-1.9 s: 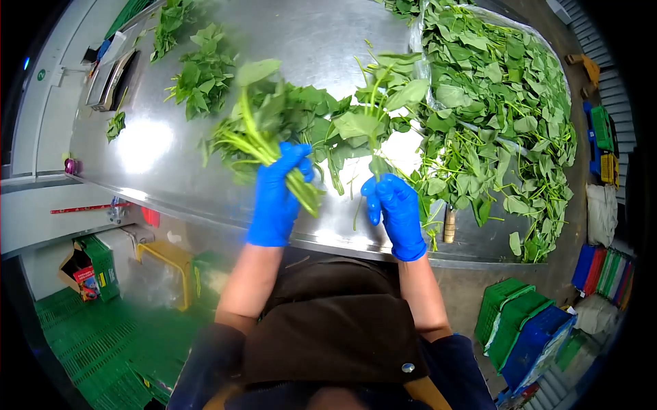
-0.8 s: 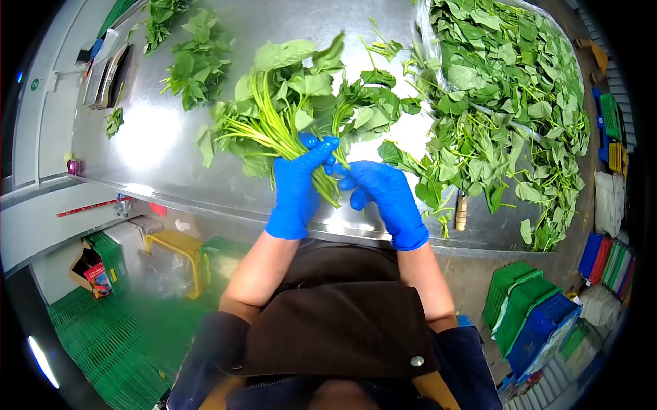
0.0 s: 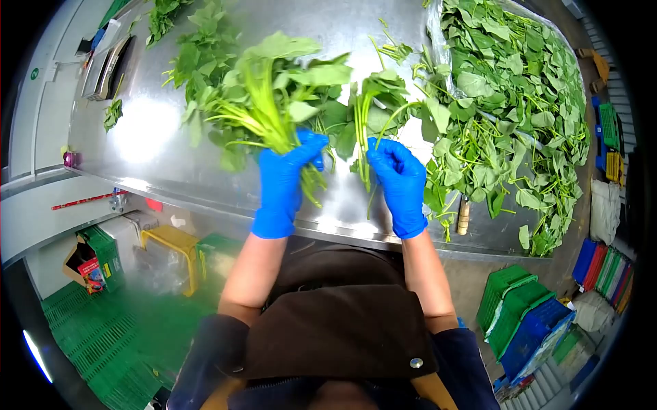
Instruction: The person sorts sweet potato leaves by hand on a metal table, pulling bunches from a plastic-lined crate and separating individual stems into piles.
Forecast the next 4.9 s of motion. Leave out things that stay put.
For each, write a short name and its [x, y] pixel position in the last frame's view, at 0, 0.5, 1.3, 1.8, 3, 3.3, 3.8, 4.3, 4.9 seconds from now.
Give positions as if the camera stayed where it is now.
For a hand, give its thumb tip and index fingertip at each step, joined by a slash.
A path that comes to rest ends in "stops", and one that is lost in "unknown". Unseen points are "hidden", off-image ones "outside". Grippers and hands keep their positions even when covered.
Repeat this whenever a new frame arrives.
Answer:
large bunch of sweet potato leaves: [269, 108] [312, 112] [234, 134] [194, 139] [238, 133] [266, 135] [251, 138] [214, 137] [212, 134]
leafy sweet potato stem: [378, 108] [372, 125] hidden hidden hidden hidden hidden hidden hidden
leafy sweet potato stem: hidden hidden hidden [313, 101] [324, 113] [321, 122] [288, 114] hidden hidden
leafy sweet potato stem: hidden hidden hidden hidden hidden hidden [320, 98] [320, 98] [373, 98]
left hand: [320, 142]/[312, 141] [353, 153]/[349, 144] [268, 147]/[266, 140] [208, 151]/[219, 135] [292, 153]/[286, 144] [310, 163]/[300, 149] [294, 158]/[283, 150] [241, 161]/[235, 147] [227, 144]/[230, 152]
right hand: [371, 157]/[372, 148] [368, 188]/[366, 182] [476, 152]/[437, 130] [341, 149]/[332, 156] [345, 180]/[342, 167] [338, 197]/[334, 181] [384, 155]/[372, 146] [332, 163]/[335, 172] [382, 152]/[372, 153]

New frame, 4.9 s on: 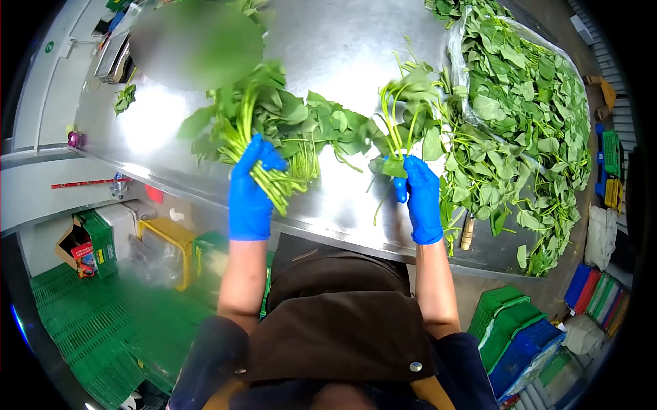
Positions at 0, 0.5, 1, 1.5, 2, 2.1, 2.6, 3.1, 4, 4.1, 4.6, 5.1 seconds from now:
large bunch of sweet potato leaves: [241, 128] [290, 133] [281, 140] [271, 134] [249, 133] [230, 136] [210, 144] [212, 147] [284, 132] [294, 132] [301, 136] [292, 144]
leafy sweet potato stem: [400, 113] [353, 134] hidden hidden hidden hidden hidden hidden hidden hidden hidden hidden
leafy sweet potato stem: hidden hidden [412, 150] [298, 127] [260, 135] [241, 133] [217, 141] hidden hidden hidden hidden hidden
leafy sweet potato stem: hidden hidden hidden hidden [342, 132] [342, 132] [342, 132] [342, 131] [399, 111] [397, 107] [346, 121] hidden
left hand: [256, 140]/[258, 148] [335, 172]/[328, 155] [318, 168]/[310, 157] [310, 158]/[304, 149] [282, 154]/[281, 147] [255, 147]/[256, 142] [237, 154]/[234, 148] [227, 158]/[234, 140] [320, 155]/[313, 146] [336, 157]/[326, 148] [336, 164]/[327, 153] [333, 182]/[323, 167]
right hand: [403, 164]/[393, 164] [363, 202]/[360, 194] [392, 166]/[381, 160] [360, 180]/[355, 161] [345, 187]/[335, 173] [378, 179]/[363, 175] [361, 171]/[354, 164] [347, 179]/[343, 188] [402, 180]/[390, 186] [393, 197]/[384, 192] [386, 201]/[377, 188] [351, 181]/[345, 179]

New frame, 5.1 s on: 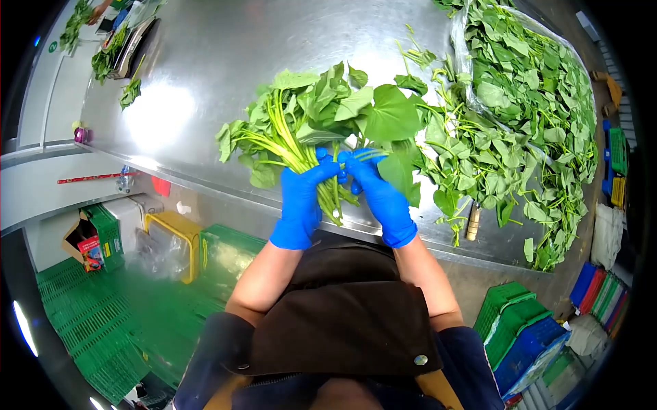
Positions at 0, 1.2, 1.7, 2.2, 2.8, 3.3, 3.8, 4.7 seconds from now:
large bunch of sweet potato leaves: [293, 128] [239, 120] [246, 125] [177, 113] [196, 120] [185, 108] [216, 109] [257, 95]
small bunch of leafy stems: [298, 124] [298, 124] [298, 124] [298, 124] [298, 124] [310, 119] [312, 148] hidden
handful of loose stems and leaves: hidden [399, 87] [402, 108] [426, 323] hidden hidden hidden hidden
leafy sweet potato stem: hidden hidden hidden hidden hidden hidden [338, 75] [297, 82]
left hand: [334, 165]/[324, 151] [247, 133]/[251, 144] [256, 137]/[259, 138] [181, 114]/[189, 110] [200, 126]/[205, 121] [189, 113]/[195, 109] [235, 123]/[237, 114] [294, 120]/[287, 111]
right hand: [351, 163]/[346, 162] [415, 140]/[402, 132] [422, 165]/[408, 155] [455, 329]/[452, 333] [305, 165]/[317, 165] [348, 148]/[356, 144] [360, 145]/[354, 141] [317, 148]/[323, 141]

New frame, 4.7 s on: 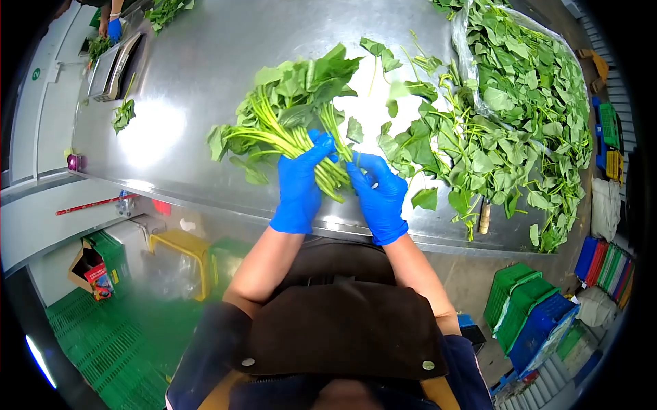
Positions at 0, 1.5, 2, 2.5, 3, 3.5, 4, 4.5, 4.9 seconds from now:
large bunch of sweet potato leaves: [284, 118] [293, 135] [314, 137] [302, 137] [307, 136] [321, 141] [251, 141] [245, 149] [244, 158]
leafy sweet potato stem: hidden [396, 114] [347, 125] hidden hidden hidden hidden hidden hidden
leafy sweet potato stem: hidden hidden hidden hidden hidden hidden [331, 178] [331, 178] [366, 140]
left hand: [328, 144]/[316, 132] [331, 154]/[322, 146] [348, 169]/[342, 153] [340, 157]/[337, 147] [348, 164]/[344, 154] [330, 159]/[349, 162] [251, 140]/[270, 137] [257, 156]/[256, 157] [264, 170]/[266, 168]
right hand: [351, 169]/[357, 161] [377, 170]/[377, 167] [366, 176]/[364, 169] [377, 168]/[375, 164] [351, 157]/[356, 133] [345, 196]/[344, 185] [430, 184]/[446, 158] [377, 199]/[380, 197] [364, 194]/[362, 185]

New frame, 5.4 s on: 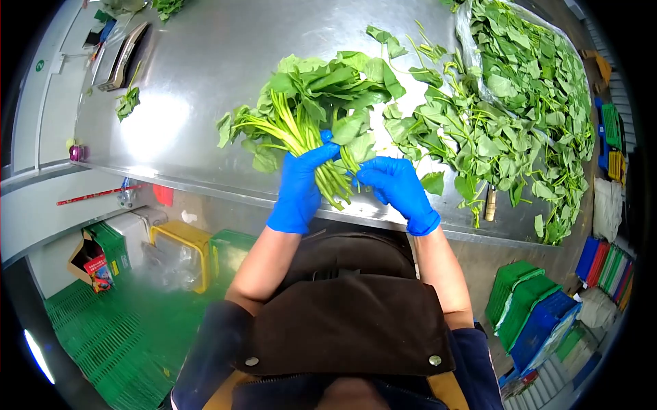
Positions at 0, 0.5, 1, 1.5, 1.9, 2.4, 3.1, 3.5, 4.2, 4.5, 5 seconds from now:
large bunch of sweet potato leaves: [296, 118] [308, 115] [284, 113] [272, 112] [287, 115] [239, 122] [242, 136] [293, 111] [350, 106] [321, 110] [354, 114]
leafy sweet potato stem: hidden hidden [344, 141] [344, 141] [344, 141] [344, 141] [375, 102] [382, 83] [427, 93] hidden hidden
left hand: [333, 149]/[328, 131] [349, 151]/[335, 130] [310, 127]/[311, 117] [302, 125]/[301, 117] [319, 139]/[318, 124] [260, 131]/[261, 128] [260, 142]/[260, 134] [340, 131]/[333, 121] [396, 145]/[389, 130] [356, 119]/[348, 109] [382, 131]/[378, 120]
right hand: [362, 176]/[358, 175] [365, 146]/[358, 145] [394, 146]/[383, 139] [471, 125]/[444, 106] [351, 158]/[344, 159] [434, 128]/[426, 120] [385, 145]/[379, 144] [388, 144]/[390, 137] [408, 135]/[399, 132] [482, 142]/[470, 129] [448, 142]/[437, 132]

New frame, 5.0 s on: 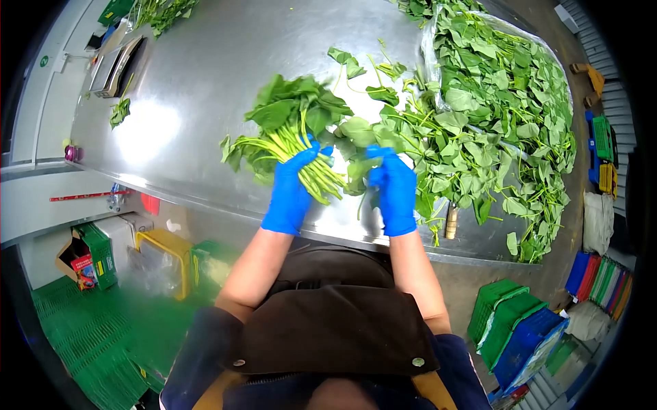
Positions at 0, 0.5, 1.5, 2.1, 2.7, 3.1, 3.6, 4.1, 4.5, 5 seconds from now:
large bunch of sweet potato leaves: [287, 135] [240, 122] [244, 93] [250, 90] [256, 89] [256, 90] [218, 61] [202, 60] stops
left hand: [312, 150]/[312, 139] [284, 145]/[290, 135] [265, 141]/[267, 121] [264, 132]/[272, 120] [274, 134]/[283, 122] [271, 128]/[283, 112] [239, 96]/[241, 91] [198, 87]/[195, 66] [178, 106]/[163, 89] [351, 181]/[351, 131]
right hand: [382, 158]/[374, 149] [321, 175]/[319, 175] [347, 124]/[352, 117] [293, 75]/[293, 53] [270, 111]/[275, 103] [267, 110]/[269, 102] [328, 116]/[329, 114] [364, 174]/[364, 188] [454, 197]/[466, 197] [449, 224]/[448, 225]

